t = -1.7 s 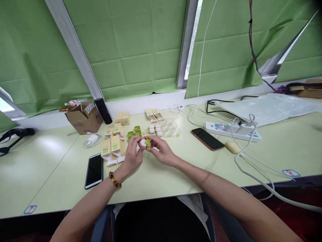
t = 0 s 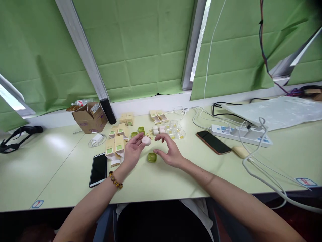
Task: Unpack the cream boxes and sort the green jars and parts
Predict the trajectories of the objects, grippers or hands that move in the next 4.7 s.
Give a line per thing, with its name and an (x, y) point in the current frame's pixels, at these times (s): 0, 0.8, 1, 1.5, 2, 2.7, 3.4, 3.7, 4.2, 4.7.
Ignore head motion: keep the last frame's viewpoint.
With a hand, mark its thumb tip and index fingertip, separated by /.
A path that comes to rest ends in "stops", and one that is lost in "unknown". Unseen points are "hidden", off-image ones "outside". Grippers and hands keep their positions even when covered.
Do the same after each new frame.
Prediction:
pale pink rounded piece: (146, 141) (161, 139) (163, 136) (164, 131) (162, 129) stops
green square tray: (151, 157) (151, 157) (151, 157) (151, 157) (151, 157) (151, 157) (151, 157) (151, 157) (156, 143) (157, 141)
left hand: (145, 143)/(143, 134) (147, 145)/(145, 140) (147, 146)/(147, 141) (146, 147)/(147, 141) (145, 146)/(147, 141) (144, 147)/(147, 142) (145, 147)/(148, 145) (144, 146)/(147, 143) (142, 140)/(141, 141) (148, 146)/(148, 142)
right hand: (155, 149)/(156, 140) (160, 145)/(161, 135) (164, 141)/(162, 132) (164, 135)/(164, 130) (160, 137)/(157, 134) (160, 138)/(157, 135) (161, 133)/(159, 133) (151, 159)/(150, 148) (153, 148)/(153, 138) (160, 140)/(155, 137)

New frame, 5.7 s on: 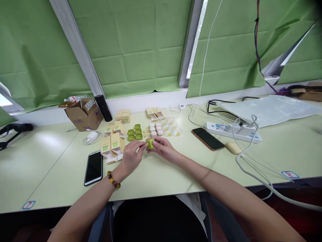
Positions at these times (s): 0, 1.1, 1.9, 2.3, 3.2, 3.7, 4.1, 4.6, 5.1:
small pale yellow sachet: hidden hidden hidden (152, 143) (157, 142) (155, 115) (145, 124) (145, 129) (146, 128)
left hand: (145, 145)/(148, 145) (149, 147)/(148, 138) (151, 151)/(151, 140) (151, 152)/(154, 141) (146, 146)/(146, 136) (148, 150)/(149, 140) (148, 151)/(150, 141) (148, 151)/(150, 141) (146, 147)/(146, 138)
right hand: (154, 142)/(149, 142) (150, 147)/(150, 139) (153, 146)/(148, 145) (153, 146)/(149, 148) (159, 144)/(157, 144) (156, 119)/(157, 119) (147, 124)/(145, 125) (145, 127)/(144, 124) (151, 121)/(148, 122)

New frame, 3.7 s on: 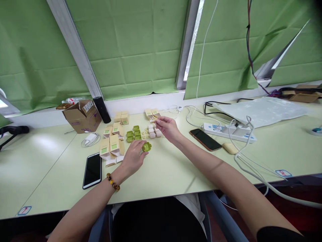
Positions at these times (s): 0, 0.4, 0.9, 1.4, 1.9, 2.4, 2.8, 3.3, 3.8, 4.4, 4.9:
green square tray: (146, 147) (147, 148) (147, 147) (144, 144) (141, 139) (138, 136) (133, 135) (131, 133) (125, 117) (129, 128) (129, 129)
small pale yellow sachet: (154, 117) (144, 126) (144, 131) stops
left hand: (147, 151)/(148, 141) (147, 152)/(149, 142) (147, 152)/(149, 143) (145, 149)/(145, 139) (142, 144)/(140, 134) (138, 142)/(138, 136) (132, 136)/(141, 135) (129, 136)/(136, 134) (127, 121)/(125, 115) (133, 131)/(128, 127) (130, 132)/(128, 128)
right hand: (155, 120)/(156, 120) (145, 126)/(144, 126) (143, 129)/(142, 126) (149, 123)/(147, 123) (149, 153)/(146, 151) (151, 153)/(147, 149) (151, 154)/(147, 150) (151, 155)/(147, 150) (151, 155)/(147, 152) stops

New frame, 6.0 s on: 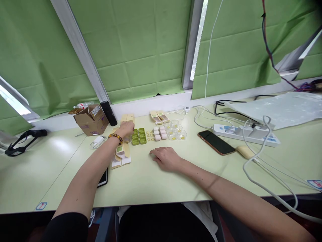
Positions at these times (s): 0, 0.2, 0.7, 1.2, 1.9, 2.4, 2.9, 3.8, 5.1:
cream box with green label: (124, 118) (124, 118) (124, 118) (124, 118) (124, 119) (126, 118) (140, 116) (153, 150) (151, 149)
left hand: (131, 133)/(133, 132) (131, 135)/(133, 133) (133, 132)/(132, 131) (123, 126)/(123, 124) (127, 124)/(129, 121) (129, 125)/(131, 121) (139, 118)/(136, 112) (149, 147)/(149, 142) (141, 146)/(143, 142)
right hand: (156, 158)/(152, 156) (156, 158)/(153, 156) (155, 158)/(152, 156) (156, 158)/(153, 156) (156, 158)/(153, 156) (155, 159)/(152, 155) (156, 157)/(153, 153) (159, 156)/(163, 155) (155, 154)/(153, 140)

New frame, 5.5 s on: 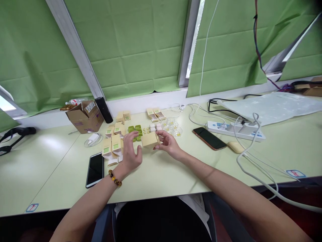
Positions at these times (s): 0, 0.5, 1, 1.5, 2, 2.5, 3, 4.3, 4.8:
cream box with green label: (149, 140) (148, 140) (149, 142) (150, 144) (150, 142) (149, 139) (147, 138) (143, 135) (138, 131)
green jar with clear cover: hidden hidden hidden hidden hidden hidden (146, 140) (157, 136) (154, 151)
left hand: (141, 145)/(139, 135) (146, 145)/(145, 134) (144, 149)/(149, 136) (142, 149)/(150, 138) (143, 148)/(148, 137) (144, 146)/(146, 137) (143, 145)/(145, 132) (137, 142)/(141, 129) (136, 135)/(135, 127)
right hand: (155, 148)/(156, 135) (150, 143)/(153, 133) (153, 145)/(150, 131) (155, 149)/(150, 132) (157, 145)/(156, 130) (162, 133)/(167, 125) (156, 141)/(151, 137) (160, 131)/(162, 134) (157, 147)/(154, 148)

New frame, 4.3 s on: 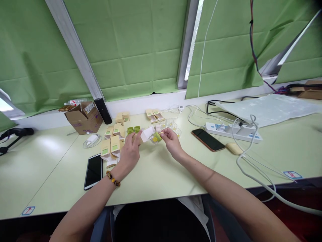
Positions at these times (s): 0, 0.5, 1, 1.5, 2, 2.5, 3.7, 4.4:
cream box with green label: (142, 136) (137, 132) (144, 136) (149, 136) (146, 135) (149, 136) stops
green jar with clear cover: (156, 137) (153, 153) (153, 153) (153, 153) (153, 153) (153, 153) (153, 153) hidden
left hand: (136, 143)/(140, 130) (135, 136)/(134, 128) (137, 137)/(144, 133) (140, 140)/(142, 134) (142, 140)/(141, 135) (145, 145)/(144, 135) (149, 148)/(146, 136) (151, 150)/(143, 137)
right hand: (159, 132)/(161, 135) (156, 148)/(153, 149) (154, 140)/(150, 137) (153, 142)/(149, 138) (152, 142)/(150, 137) (153, 140)/(150, 137) stops

